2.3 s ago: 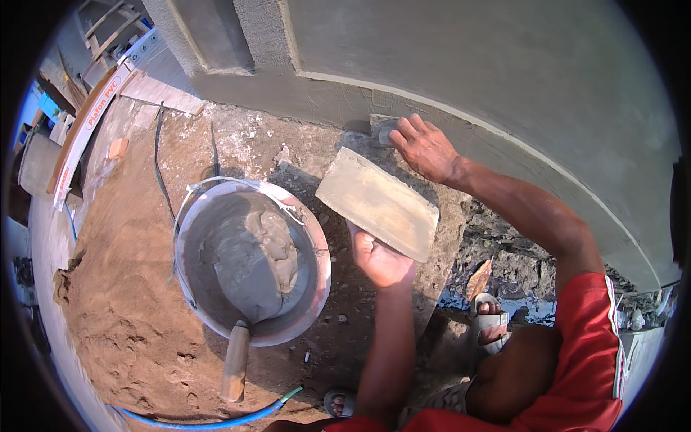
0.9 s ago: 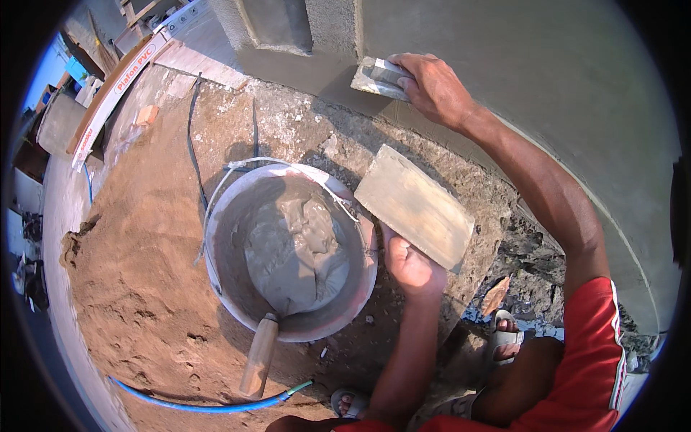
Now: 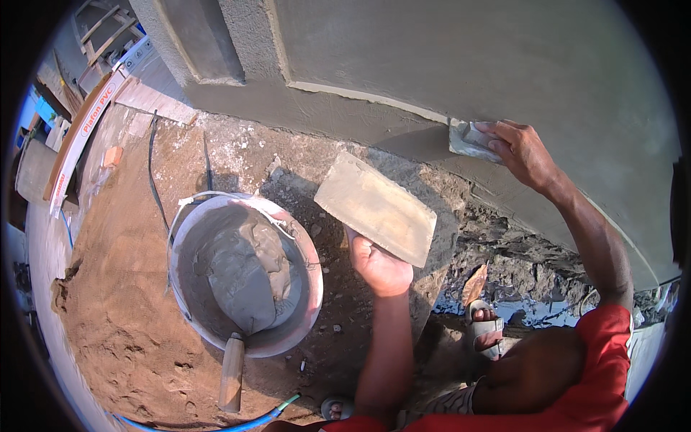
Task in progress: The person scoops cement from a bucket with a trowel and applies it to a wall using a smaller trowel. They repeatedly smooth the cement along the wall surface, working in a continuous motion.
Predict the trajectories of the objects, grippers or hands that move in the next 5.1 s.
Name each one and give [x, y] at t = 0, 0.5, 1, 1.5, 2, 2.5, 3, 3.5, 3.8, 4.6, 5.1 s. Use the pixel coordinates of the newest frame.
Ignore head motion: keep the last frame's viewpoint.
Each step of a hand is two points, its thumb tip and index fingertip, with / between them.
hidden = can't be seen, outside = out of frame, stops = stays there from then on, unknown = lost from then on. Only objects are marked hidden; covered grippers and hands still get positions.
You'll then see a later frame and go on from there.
large rectangular wooden float: [376, 207] [369, 239] [358, 280] [399, 255] [413, 243] [418, 250] [419, 254] [432, 242] [428, 244] [439, 240] [453, 247]
small rectangular finishing trowel: [476, 140] [358, 100] [316, 99] [456, 145] [513, 159] [469, 151] [461, 183] [485, 149] [531, 164] [519, 161] [395, 91]
left hand: [357, 228]/[364, 195] [362, 268]/[347, 230] [361, 309]/[336, 276] [393, 282]/[379, 250] [409, 272]/[393, 235] [413, 278]/[396, 240] [414, 280]/[396, 244] [425, 267]/[412, 231] [420, 268]/[409, 233] [428, 268]/[411, 231] [442, 276]/[429, 237]
right hand: [495, 142]/[482, 127] [383, 90]/[357, 78] [322, 99]/[322, 94] [467, 155]/[463, 147] [533, 160]/[510, 144] [487, 169]/[481, 154] [481, 188]/[472, 175] [505, 153]/[491, 132] [545, 169]/[533, 146] [537, 162]/[522, 141] [408, 88]/[389, 67]

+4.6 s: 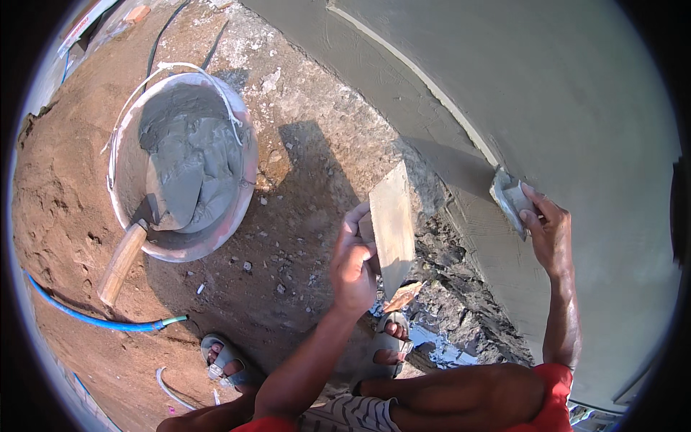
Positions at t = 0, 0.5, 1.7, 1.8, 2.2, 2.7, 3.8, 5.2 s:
large rectangular wooden float: [393, 229] [404, 243] [384, 254] [367, 254] [362, 254] [365, 259] [373, 251] [387, 248]
small rectangular finishing trowel: [512, 202] [429, 65] [462, 162] [457, 146] [430, 168] [416, 115] [499, 194] [511, 248]
left hand: [367, 249]/[370, 204] [377, 266]/[385, 220] [365, 271]/[371, 231] [349, 271]/[358, 237] [340, 270]/[352, 246] [344, 274]/[352, 245] [351, 262]/[370, 239] [363, 256]/[376, 234]
right hand: [528, 214]/[525, 186] [444, 68]/[438, 41] [468, 192]/[475, 169] [462, 177]/[468, 159] [438, 197]/[438, 184] [422, 148]/[422, 132] [513, 215]/[518, 189] [518, 268]/[527, 244]

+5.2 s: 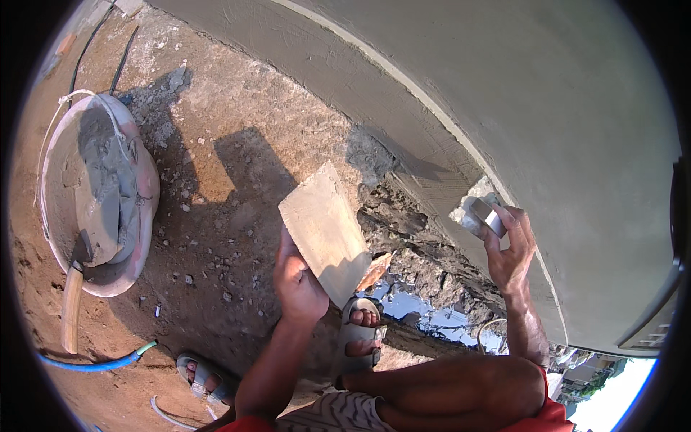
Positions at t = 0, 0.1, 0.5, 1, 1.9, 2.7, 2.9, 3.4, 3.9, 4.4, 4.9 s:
large rectangular wooden float: [325, 233] [339, 231] [326, 236] [329, 237] [328, 235] [343, 241] [327, 241] [358, 250] [357, 252] [354, 248] [350, 246]
small rectangular finishing trowel: [478, 210] [464, 189] [411, 182] [421, 200] [418, 234] [388, 233] [387, 247] [464, 194] [438, 222] [448, 215] [419, 249]
left hand: [298, 247]/[311, 219] [318, 256]/[317, 209] [309, 259]/[317, 218] [278, 250]/[312, 224] [283, 239]/[325, 221] [299, 246]/[338, 230] [282, 241]/[325, 223] [321, 248]/[356, 234] [324, 252]/[358, 236] [313, 238]/[349, 228] [321, 230]/[348, 227]
right hand: [491, 232]/[497, 203] [478, 212]/[481, 189] [432, 205]/[428, 179] [451, 206]/[422, 181] [451, 237]/[419, 199] [402, 252]/[404, 222] [410, 254]/[399, 235] [484, 213]/[457, 191] [452, 235]/[438, 215] [471, 212]/[455, 189] [438, 241]/[422, 225]

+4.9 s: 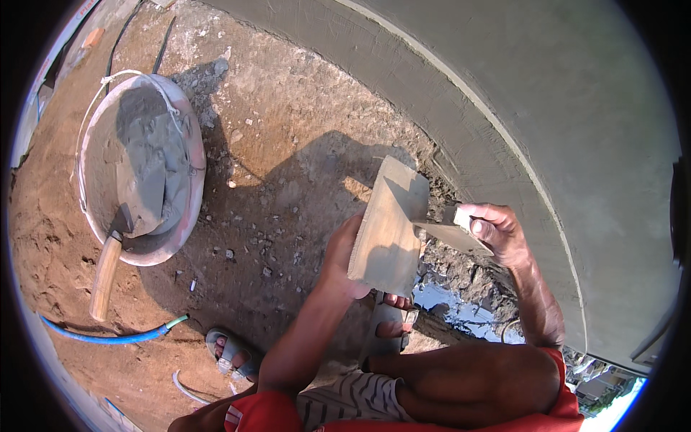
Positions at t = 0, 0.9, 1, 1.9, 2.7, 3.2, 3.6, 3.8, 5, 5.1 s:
large rectangular wooden float: [390, 227] [384, 218] [385, 217] [392, 222] [391, 226] [379, 221] [382, 218] [362, 222] [363, 226] [357, 230]
small rectangular finishing trowel: [455, 233] [522, 154] [521, 153] [507, 136] [503, 142] [535, 197] [513, 205] [469, 139] [434, 120] [430, 117]
left hand: [363, 210]/[388, 209] [353, 207]/[375, 199] [353, 208]/[375, 198] [368, 212]/[384, 201] [363, 216]/[383, 201] [334, 216]/[366, 206] [343, 214]/[373, 204] [320, 220]/[351, 202] [316, 231]/[352, 209] [307, 231]/[346, 212]
right hand: [473, 226]/[458, 210] [539, 161]/[539, 133] [537, 159]/[537, 131] [529, 143]/[522, 117] [525, 153]/[520, 124] [550, 210]/[548, 185] [523, 231]/[533, 205] [478, 172]/[484, 150] [440, 151]/[438, 134] [438, 147]/[441, 132]

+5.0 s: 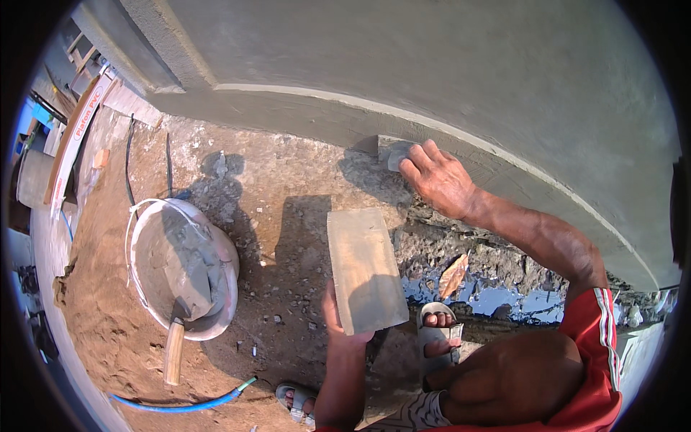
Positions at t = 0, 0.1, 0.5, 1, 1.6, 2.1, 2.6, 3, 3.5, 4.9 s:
large rectangular wooden float: [366, 271] [363, 275] [367, 273] [361, 276] [362, 273] [365, 268] [368, 272] [355, 274] [394, 255] [375, 271]
small rectangular finishing trowel: [399, 154] [393, 155] [384, 146] [343, 121] [305, 100] [436, 137] [339, 89] [429, 126] [577, 193] [374, 131]
left hand: [329, 286]/[352, 260] [323, 288]/[348, 264] [332, 287]/[353, 263] [324, 290]/[346, 270] [329, 284]/[350, 264] [337, 278]/[351, 253] [346, 280]/[358, 252] [327, 281]/[342, 255] [370, 258]/[382, 238] [349, 279]/[363, 253]
right hand: [417, 178]/[407, 165] [412, 177]/[406, 164] [408, 170]/[401, 161] [368, 150]/[357, 138] [331, 91]/[311, 76] [463, 140]/[442, 116] [351, 79]/[333, 61] [448, 126]/[428, 101] [586, 206]/[583, 173] [403, 153]/[386, 139]

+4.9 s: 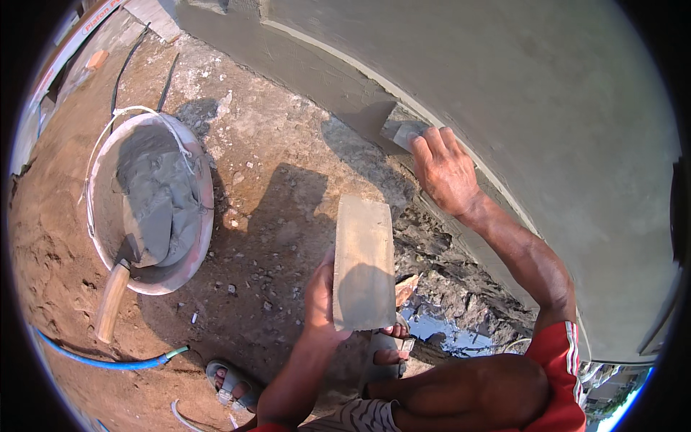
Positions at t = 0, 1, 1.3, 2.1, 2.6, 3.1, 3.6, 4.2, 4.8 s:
large rectangular wooden float: [364, 264] [354, 263] [361, 260] [335, 274] [347, 270] [324, 275] [364, 266] [403, 264] [375, 267]
small rectangular finishing trowel: [406, 130] [364, 95] [365, 51] [320, 47] [396, 57] [308, 29] [440, 127] [530, 251] [451, 182]
left hand: [336, 265]/[356, 242] [332, 267]/[346, 242] [339, 267]/[350, 239] [314, 286]/[324, 252] [324, 276]/[334, 245] [301, 281]/[311, 252] [340, 269]/[355, 240] [373, 253]/[398, 241] [324, 279]/[356, 254]
right hand: [423, 160]/[415, 141] [393, 110]/[387, 85] [384, 49]/[378, 26] [330, 40]/[322, 23] [409, 55]/[398, 29] [315, 24]/[306, 8] [457, 131]/[450, 107] [535, 268]/[543, 241] [457, 210]/[458, 192]

